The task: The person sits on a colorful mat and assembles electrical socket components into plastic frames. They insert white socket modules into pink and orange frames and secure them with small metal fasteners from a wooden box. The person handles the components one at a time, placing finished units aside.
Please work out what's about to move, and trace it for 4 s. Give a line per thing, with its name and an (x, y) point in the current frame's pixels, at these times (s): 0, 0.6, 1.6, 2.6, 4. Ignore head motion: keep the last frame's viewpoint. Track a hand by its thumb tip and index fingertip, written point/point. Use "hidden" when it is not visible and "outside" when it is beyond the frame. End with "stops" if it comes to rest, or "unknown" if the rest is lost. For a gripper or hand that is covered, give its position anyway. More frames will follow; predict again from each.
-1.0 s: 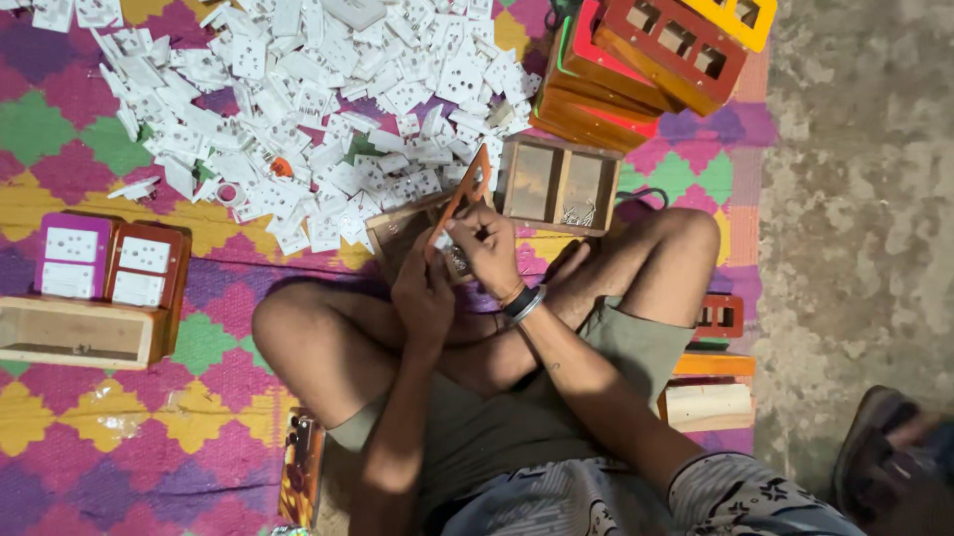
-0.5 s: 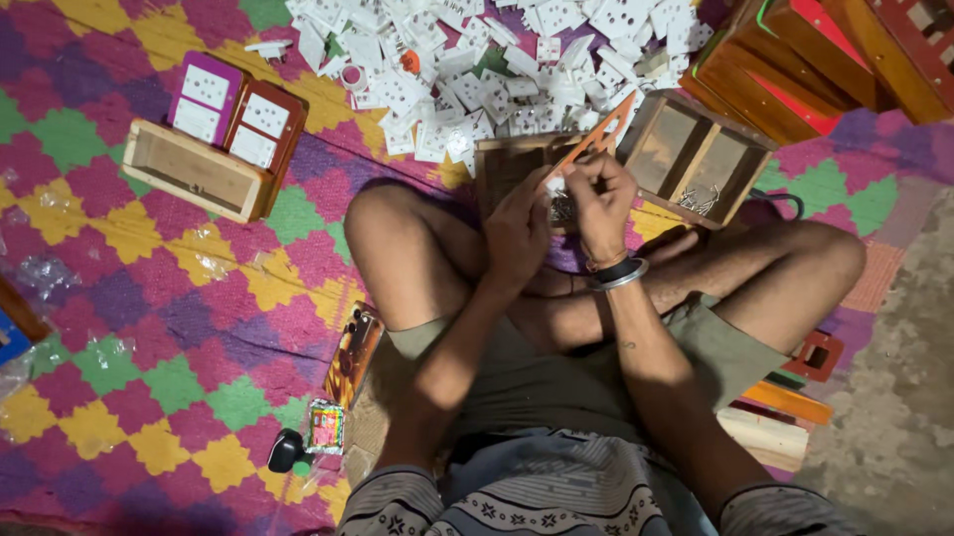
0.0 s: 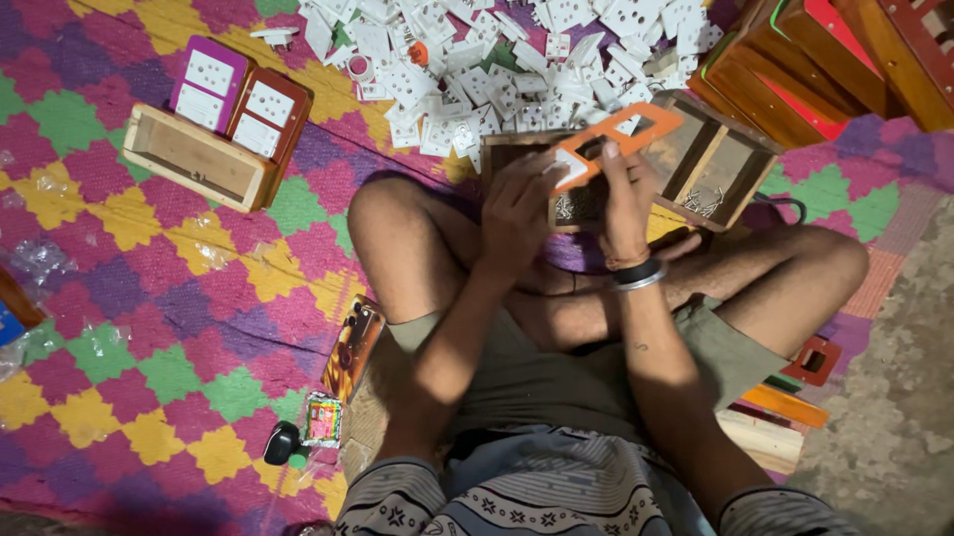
orange three-slot frame with a fitted white socket: (608, 144) (479, 120) (454, 87) (385, 78) (502, 99)
left hand: (541, 188)/(560, 167) (396, 137)/(421, 115) (380, 124)/(405, 93) (328, 130)/(350, 89) (431, 113)/(465, 93)
right hand: (613, 147)/(596, 153) (572, 143)/(568, 143) (574, 34)/(584, 29) (487, 11)/outside (491, 115)/(492, 82)

